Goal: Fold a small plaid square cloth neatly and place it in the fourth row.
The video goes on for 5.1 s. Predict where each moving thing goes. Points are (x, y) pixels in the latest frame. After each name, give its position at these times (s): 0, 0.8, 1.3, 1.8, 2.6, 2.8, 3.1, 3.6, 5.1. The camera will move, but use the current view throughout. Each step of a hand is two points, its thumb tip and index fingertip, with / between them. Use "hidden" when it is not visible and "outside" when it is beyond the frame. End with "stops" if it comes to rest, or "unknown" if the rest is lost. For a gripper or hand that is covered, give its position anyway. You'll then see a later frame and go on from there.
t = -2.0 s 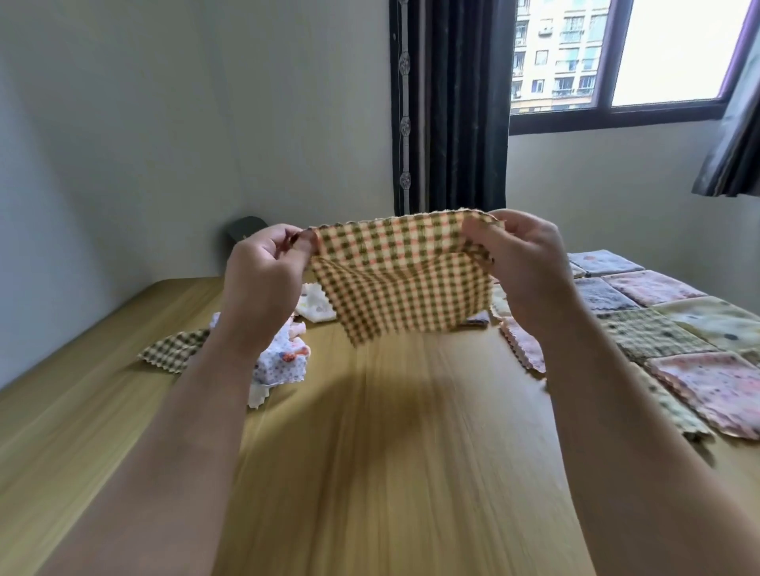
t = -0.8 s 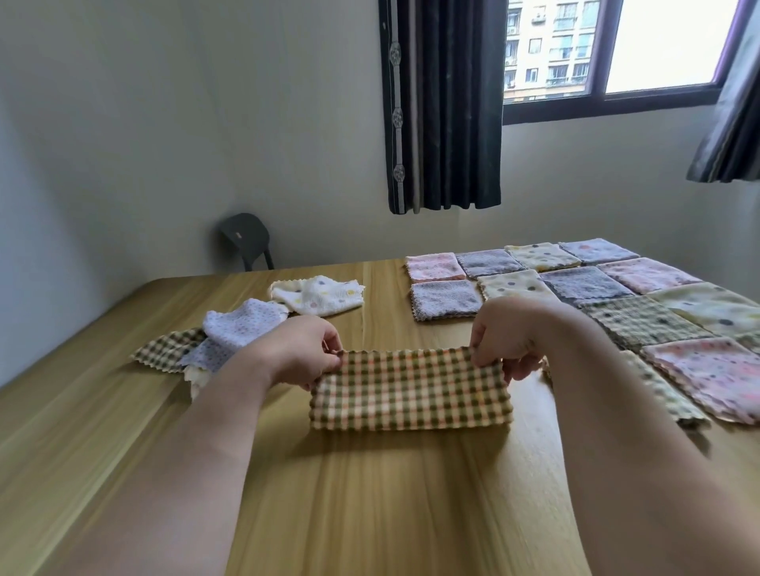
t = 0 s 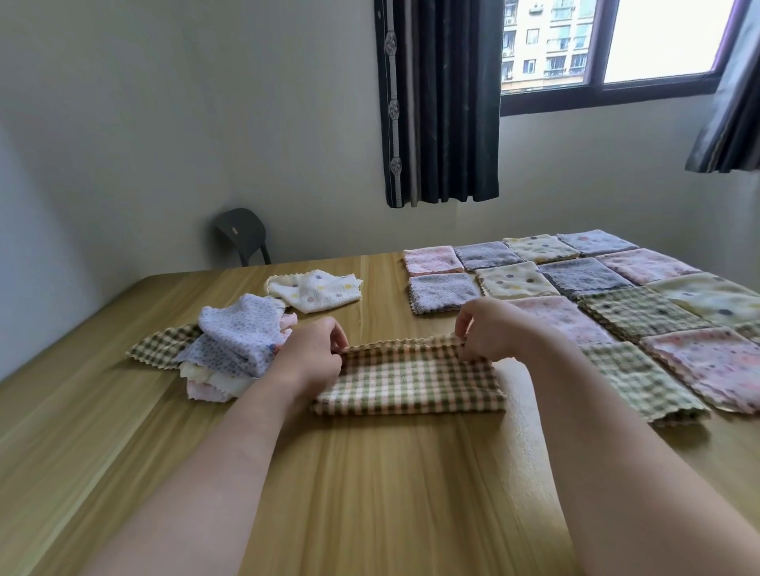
green and orange plaid cloth: (408, 379) (405, 364) (405, 366) (401, 374) (398, 359) (403, 371) (401, 375) (403, 373) (393, 363)
left hand: (329, 356)/(343, 345) (334, 323)/(336, 324) (329, 333)/(338, 329) (327, 338)/(332, 343) (403, 363)/(384, 340) (400, 370)/(378, 342) (349, 380)/(329, 348) (390, 411)/(379, 402) (305, 375)/(324, 355)
right hand: (463, 351)/(459, 339) (469, 321)/(469, 331) (468, 320)/(465, 335) (460, 329)/(460, 335) (422, 376)/(421, 351) (440, 366)/(441, 342) (474, 370)/(474, 335) (443, 382)/(444, 387) (393, 331)/(385, 323)

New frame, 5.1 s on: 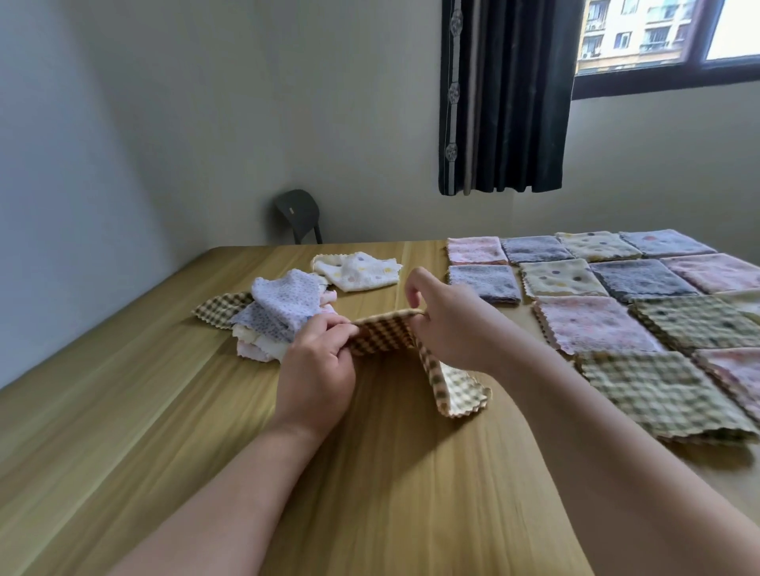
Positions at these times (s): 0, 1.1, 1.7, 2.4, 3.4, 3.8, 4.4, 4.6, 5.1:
green and orange plaid cloth: (416, 344) (405, 353) (399, 349) (389, 373) (394, 386) (402, 355) (409, 394) (397, 382) (375, 373)
left hand: (334, 345)/(353, 330) (395, 338)/(377, 319) (364, 325)/(352, 301) (353, 305)/(356, 308) (377, 323)/(378, 324) (421, 343)/(419, 338) (380, 329)/(380, 332) (358, 324)/(358, 328) (327, 318)/(324, 327)
right hand: (418, 313)/(410, 306) (409, 318)/(444, 329) (412, 318)/(434, 311) (396, 346)/(434, 346) (430, 402)/(434, 383) (423, 375)/(419, 360) (430, 386)/(444, 379) (417, 369)/(415, 345) (390, 312)/(393, 357)

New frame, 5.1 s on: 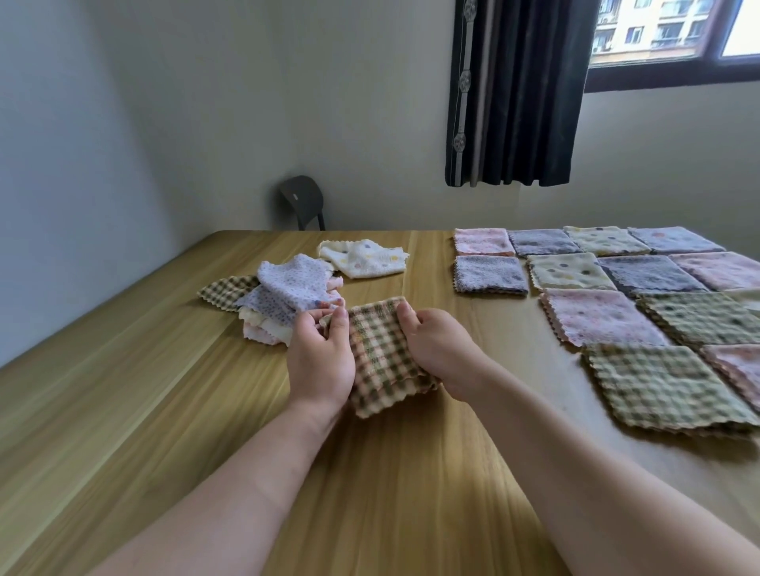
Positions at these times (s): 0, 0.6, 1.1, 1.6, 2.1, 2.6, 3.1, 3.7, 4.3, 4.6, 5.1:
green and orange plaid cloth: (384, 359) (381, 350) (390, 337) (390, 336) (395, 340) (401, 340) (400, 347) (421, 348) (408, 329) (413, 334) (428, 353)
left hand: (336, 302)/(333, 311) (365, 329)/(328, 309) (358, 324)/(348, 302) (360, 323)/(348, 302) (367, 327)/(356, 302) (372, 339)/(380, 328) (367, 341)/(373, 329) (387, 350)/(411, 348) (375, 343)/(394, 339) (378, 347)/(402, 344) (401, 352)/(416, 350)
right hand: (400, 297)/(401, 343) (423, 318)/(429, 325) (434, 360)/(419, 351) (420, 367)/(407, 344) (425, 366)/(427, 337) (417, 378)/(420, 359) (449, 368)/(436, 348) (434, 324)/(447, 376) (416, 337)/(419, 341) (454, 337)/(447, 358) (448, 369)/(448, 353)

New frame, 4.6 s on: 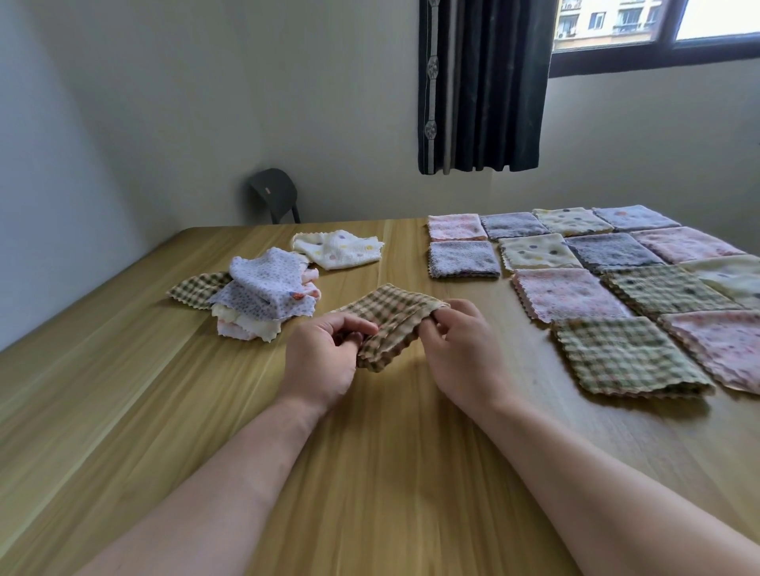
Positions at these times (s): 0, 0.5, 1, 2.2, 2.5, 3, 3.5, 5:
green and orange plaid cloth: (388, 321) (404, 338) (406, 336) (383, 356) (378, 372) (371, 369) (384, 357) (392, 359)
left hand: (354, 336)/(377, 331) (378, 339)/(391, 335) (374, 338)/(388, 337) (355, 345)/(360, 356) (354, 326)/(346, 346) (346, 313)/(362, 313) (349, 313)/(365, 305) (359, 313)/(355, 322)
right hand: (429, 321)/(422, 342) (424, 352)/(424, 336) (445, 327)/(436, 336) (408, 340)/(416, 367) (410, 323)/(416, 366) (402, 325)/(401, 360) (432, 280)/(401, 325) (433, 309)/(447, 304)

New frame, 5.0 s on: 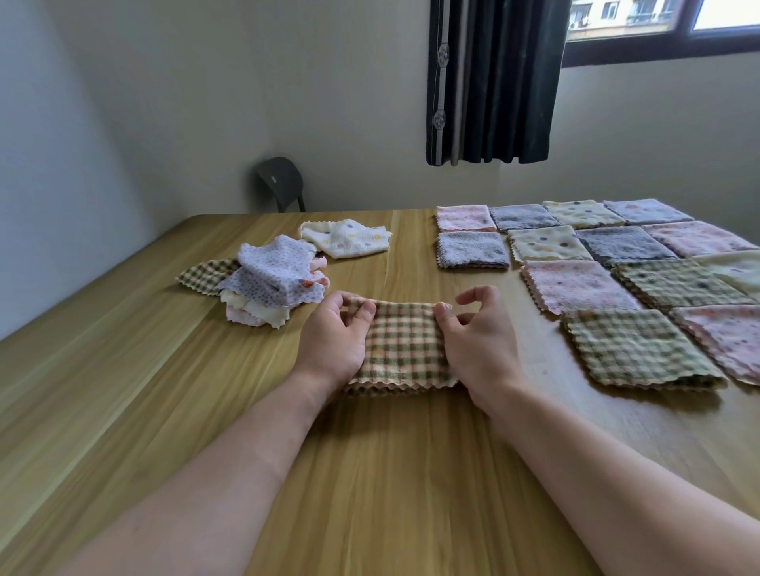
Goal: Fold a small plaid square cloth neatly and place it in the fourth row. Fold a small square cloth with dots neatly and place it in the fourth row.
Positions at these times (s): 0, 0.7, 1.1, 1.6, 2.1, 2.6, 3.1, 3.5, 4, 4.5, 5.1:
green and orange plaid cloth: (401, 347) (406, 359) (390, 353) (466, 304) (493, 294) (514, 289) stops
cream polka-dot cloth: (346, 238) (346, 238) (346, 238) (346, 238) (346, 238) (346, 238) (346, 238) (342, 269) (401, 310) (393, 301) (408, 315)
left hand: (369, 300)/(364, 309) (395, 347)/(390, 313) (356, 320)/(361, 296) (373, 334)/(387, 314) (367, 332)/(379, 311) (292, 287)/(304, 284) (286, 284)/(298, 281) (326, 289)/(324, 280) (414, 353)/(372, 264) (401, 321)/(378, 300) (420, 330)/(381, 292)
right hand: (443, 297)/(458, 293) (422, 334)/(420, 330) (409, 357)/(388, 350) (438, 322)/(450, 341) (445, 310)/(471, 283) (349, 287)/(362, 273) (332, 270)/(334, 265) (357, 241)/(346, 237) (399, 294)/(385, 242) (395, 289)/(396, 258) (394, 244)/(382, 264)

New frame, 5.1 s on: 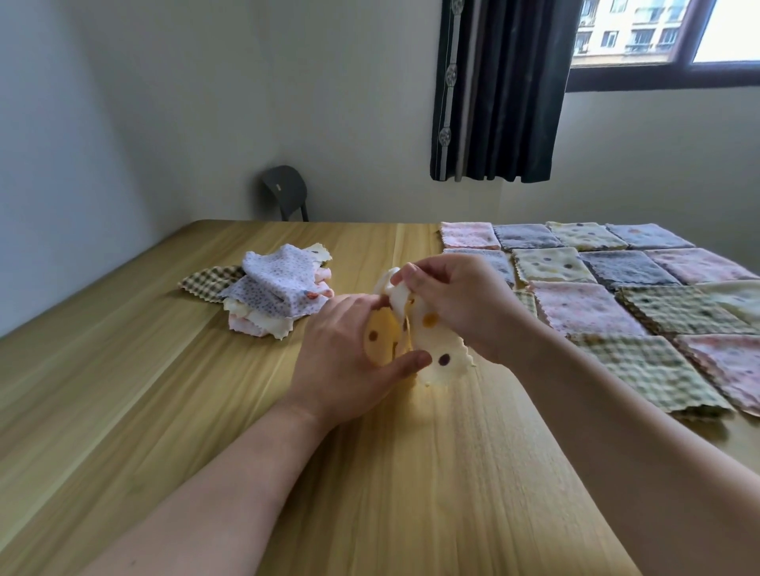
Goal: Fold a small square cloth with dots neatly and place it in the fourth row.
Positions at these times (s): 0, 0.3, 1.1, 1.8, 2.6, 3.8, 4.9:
cream polka-dot cloth: (416, 333) (420, 333) (411, 329) (373, 297) (351, 284) (398, 356) (401, 347)
left hand: (429, 350)/(390, 308) (375, 308)/(382, 318) (358, 309)/(366, 303) (285, 275)/(296, 281) (269, 278)/(288, 269) (332, 314)/(307, 323) (338, 310)/(338, 314)
right hand: (406, 263)/(393, 281) (405, 262)/(397, 281) (419, 324)/(391, 256) (445, 241)/(436, 253) (424, 269)/(443, 283) (493, 317)/(499, 312) (496, 318)/(491, 328)

